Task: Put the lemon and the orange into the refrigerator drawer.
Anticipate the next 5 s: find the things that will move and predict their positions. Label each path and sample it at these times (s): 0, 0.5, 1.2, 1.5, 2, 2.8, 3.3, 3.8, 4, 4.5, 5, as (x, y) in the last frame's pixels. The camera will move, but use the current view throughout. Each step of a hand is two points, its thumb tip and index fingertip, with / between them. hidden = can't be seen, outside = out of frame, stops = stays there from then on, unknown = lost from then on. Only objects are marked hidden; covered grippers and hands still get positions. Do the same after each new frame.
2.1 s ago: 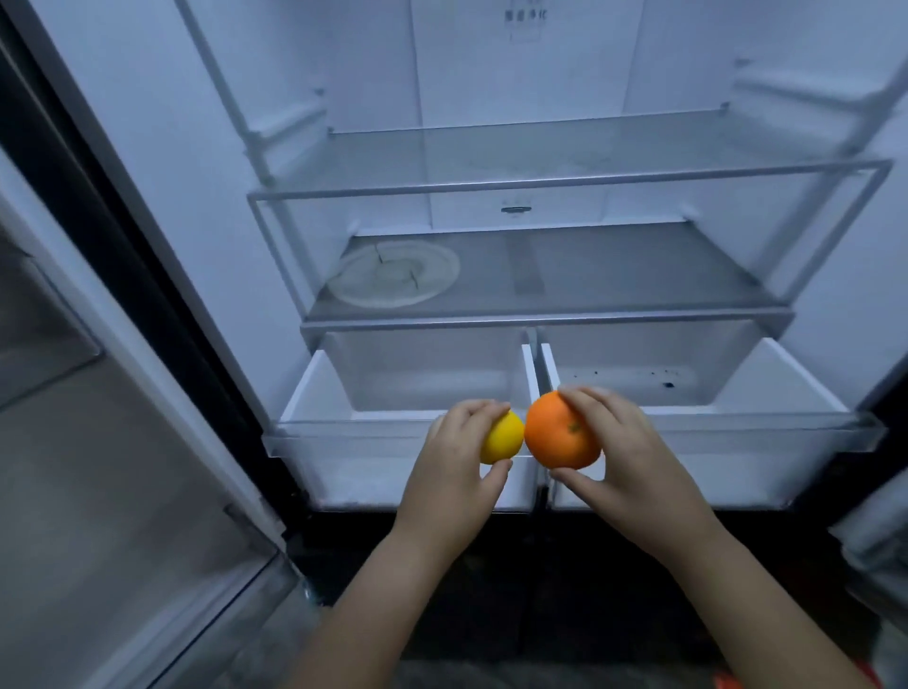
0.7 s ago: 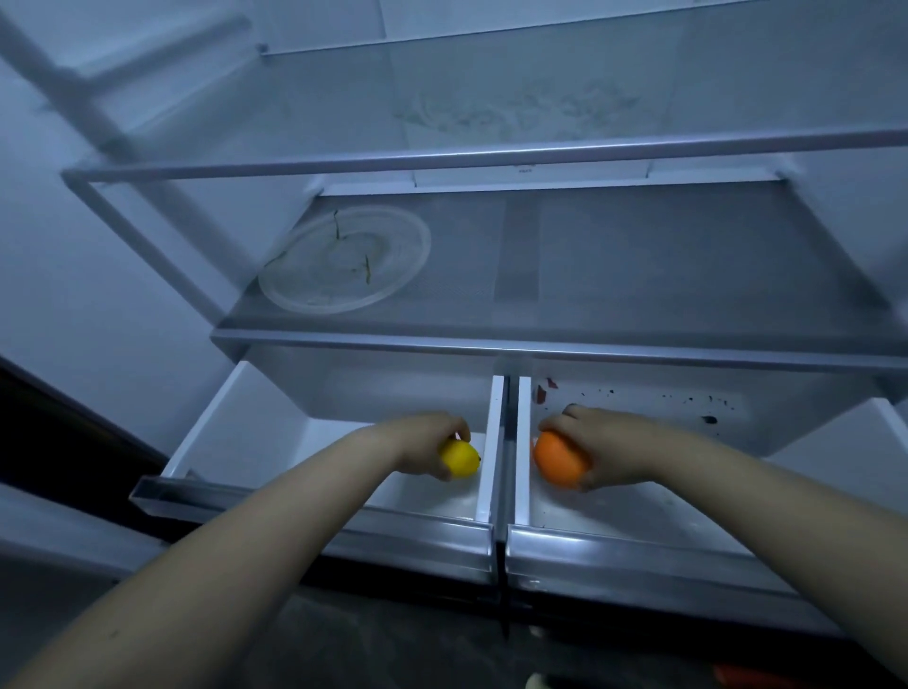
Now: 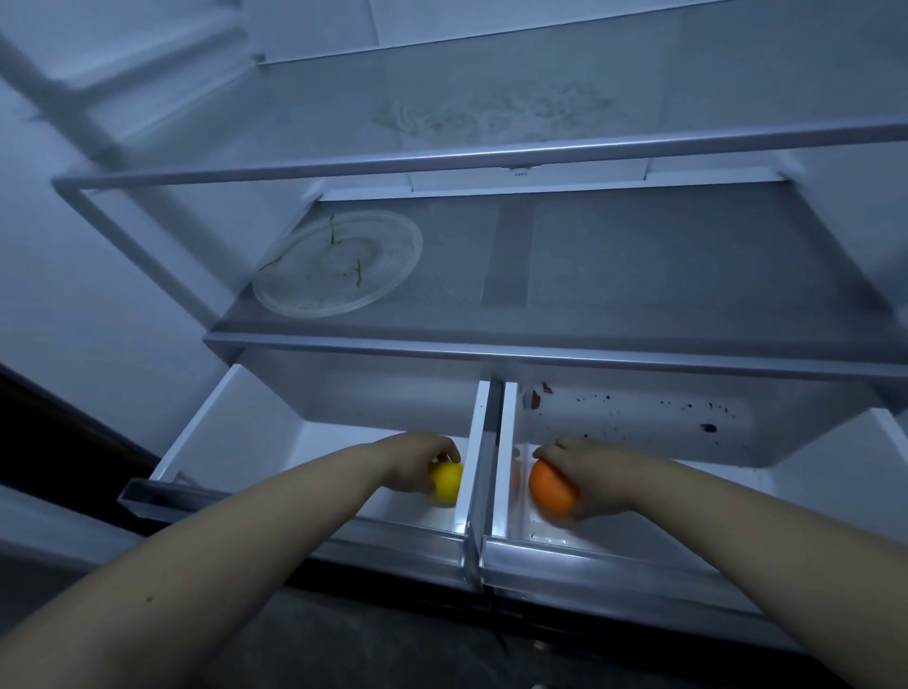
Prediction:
left hand: (437, 492)/(457, 465) (445, 434)/(450, 407) (54, 617)/(85, 545) outside unknown
right hand: (559, 518)/(532, 448) (533, 438)/(523, 405) (170, 540)/(156, 496) outside unknown

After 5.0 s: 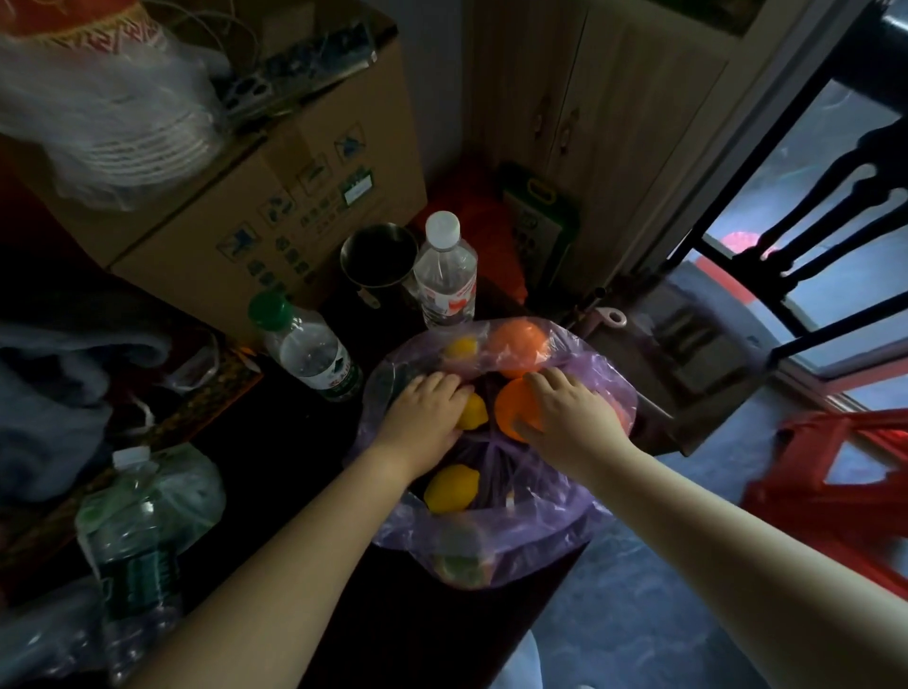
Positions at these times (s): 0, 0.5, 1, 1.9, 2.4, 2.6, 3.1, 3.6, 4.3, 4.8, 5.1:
yellow lemon: (470, 411) (476, 417) (662, 530) hidden hidden hidden hidden hidden hidden hidden hidden
orange: (522, 408) (526, 416) (745, 489) hidden hidden hidden hidden hidden hidden hidden hidden
left hand: (459, 426)/(469, 383) (464, 428)/(466, 392) (653, 548)/(648, 454) unknown
right hand: (509, 416)/(524, 367) (522, 454)/(537, 383) (730, 579)/(804, 451) unknown

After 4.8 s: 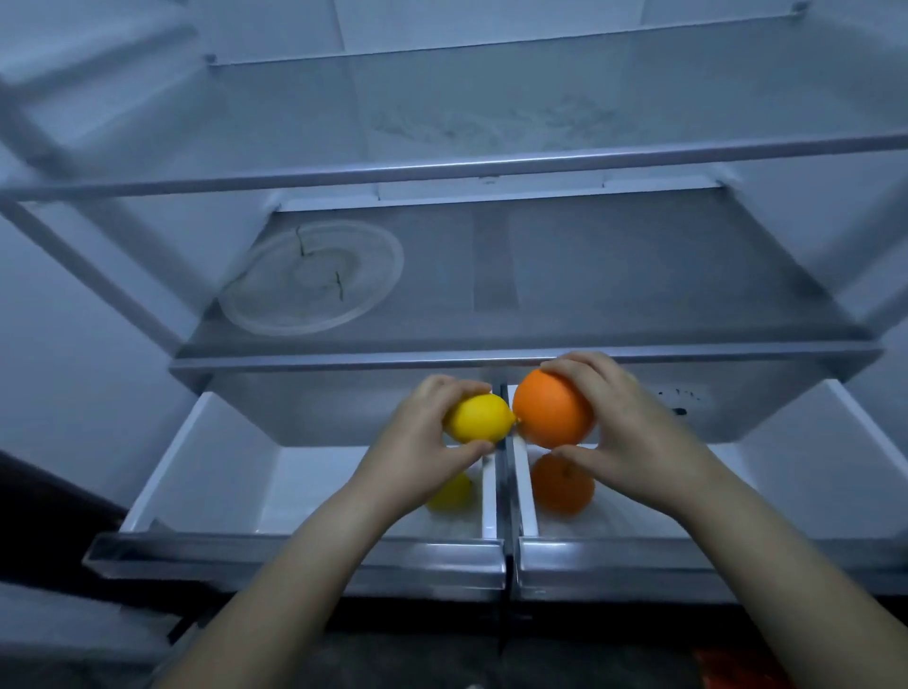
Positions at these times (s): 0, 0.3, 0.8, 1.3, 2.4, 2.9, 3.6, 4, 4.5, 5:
yellow lemon: (480, 419) (443, 428) (445, 509) (448, 527) (446, 496) (442, 504) (428, 540) (428, 540) (428, 540) hidden
orange: (553, 406) (568, 431) (566, 479) (565, 519) (562, 488) (561, 495) (568, 515) (568, 515) hidden hidden
left hand: (496, 443)/(491, 385) (450, 451)/(453, 399) (439, 529)/(464, 483) (441, 538)/(471, 500) (443, 507)/(456, 467) (439, 513)/(446, 483) (417, 458)/(411, 425) (366, 487)/(321, 415) unknown
right hand: (548, 452)/(542, 362) (576, 484)/(557, 394) unknown

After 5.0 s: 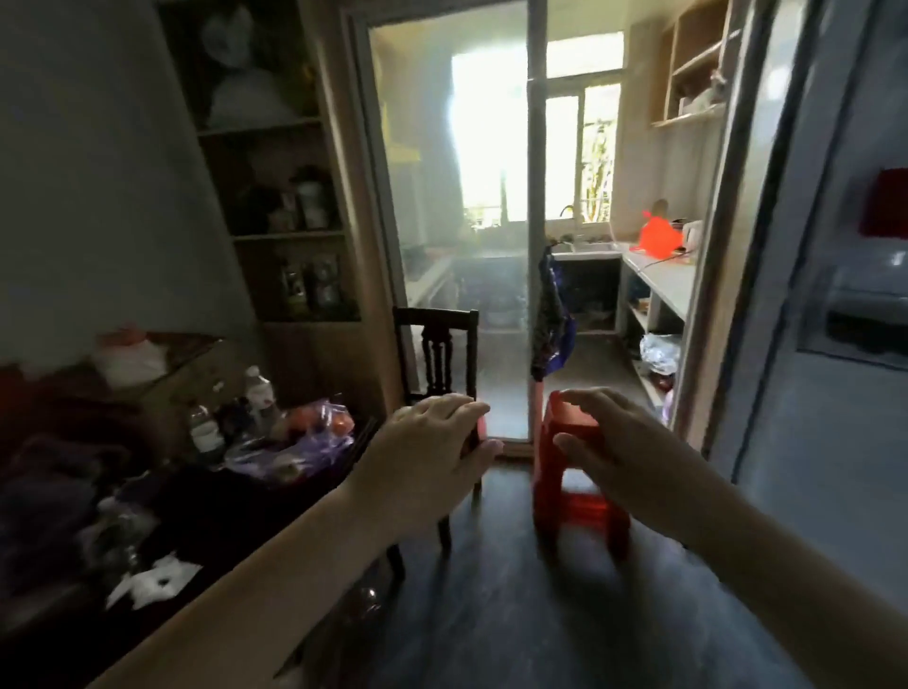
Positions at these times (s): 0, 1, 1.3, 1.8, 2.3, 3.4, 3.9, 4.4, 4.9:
left hand: (499, 439)/(489, 404) (302, 414)/(289, 402) (327, 404)/(314, 394) (287, 405)/(276, 400) (288, 421)/(284, 413) (274, 427)/(267, 426) (279, 445)/(268, 437) (279, 428)/(262, 424) (282, 421)/(262, 414)
right hand: (551, 435)/(551, 386) (344, 391)/(335, 372) (373, 375)/(365, 364) (312, 395)/(302, 390) (297, 409)/(287, 409) (290, 412)/(284, 412) (283, 422)/(284, 418) (288, 419)/(278, 412) (293, 418)/(276, 411)

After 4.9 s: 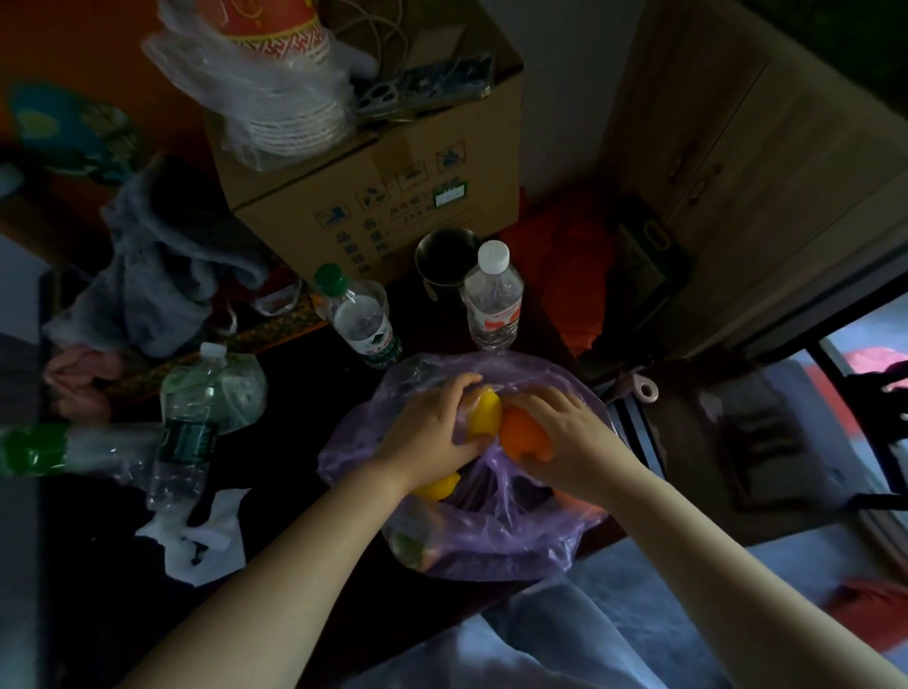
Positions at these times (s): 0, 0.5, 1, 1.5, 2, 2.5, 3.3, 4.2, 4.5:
yellow lemon: (482, 413) (479, 436) (464, 456) (461, 445) (454, 410) (455, 506) hidden hidden hidden
orange: (525, 432) (517, 452) (518, 458) (519, 458) (512, 430) (537, 586) hidden hidden hidden
left hand: (493, 438)/(478, 375) (490, 453)/(476, 407) (455, 488)/(478, 432) (469, 469)/(466, 416) (463, 444)/(454, 375) (445, 570)/(470, 477) unknown
right hand: (513, 458)/(504, 393) (513, 474)/(493, 411) (517, 482)/(494, 423) (517, 485)/(499, 421) (495, 464)/(506, 388) (470, 626)/(561, 550) unknown

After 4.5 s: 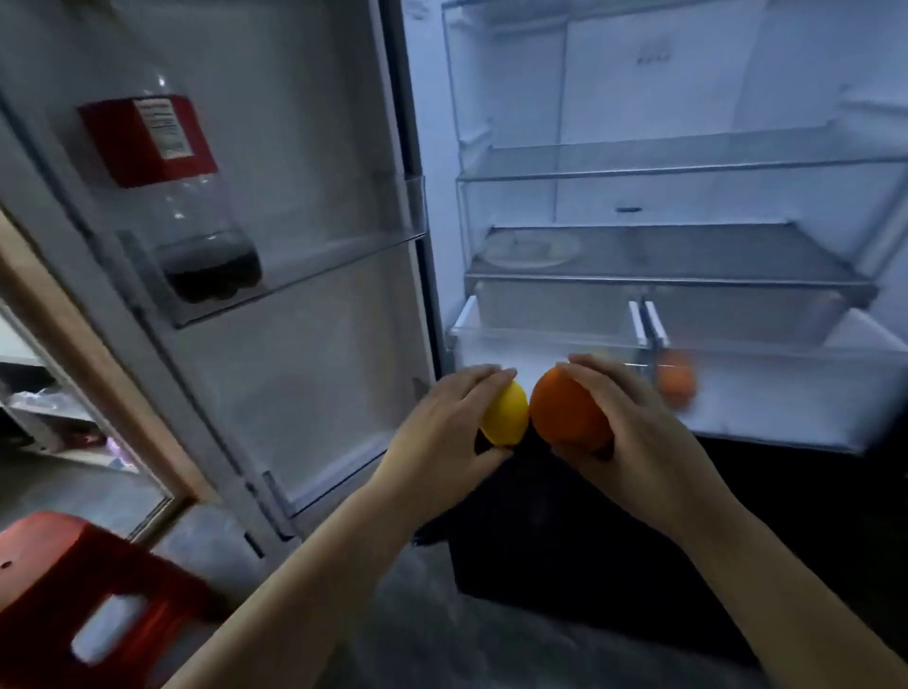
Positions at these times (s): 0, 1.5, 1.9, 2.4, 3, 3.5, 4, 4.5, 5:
yellow lemon: (504, 412) (639, 298) (615, 328) (607, 354) (607, 363) (609, 365) (614, 362) (614, 362) hidden
orange: (570, 409) (707, 301) (695, 311) (681, 326) (682, 335) (677, 353) (688, 347) stops
left hand: (510, 446)/(513, 366) (637, 324)/(633, 289) (610, 347)/(617, 322) (599, 367)/(615, 351) (603, 377)/(617, 359) (606, 377)/(621, 362) (620, 343)/(622, 338) (631, 290)/(624, 273) (574, 322)/(533, 296)
right hand: (550, 450)/(558, 364) (695, 327)/(686, 289) (692, 331)/(674, 301) (680, 349)/(662, 317) (685, 358)/(661, 327) (681, 368)/(659, 345) (679, 325)/(667, 311) (665, 286)/(651, 276) (601, 303)/(580, 281)

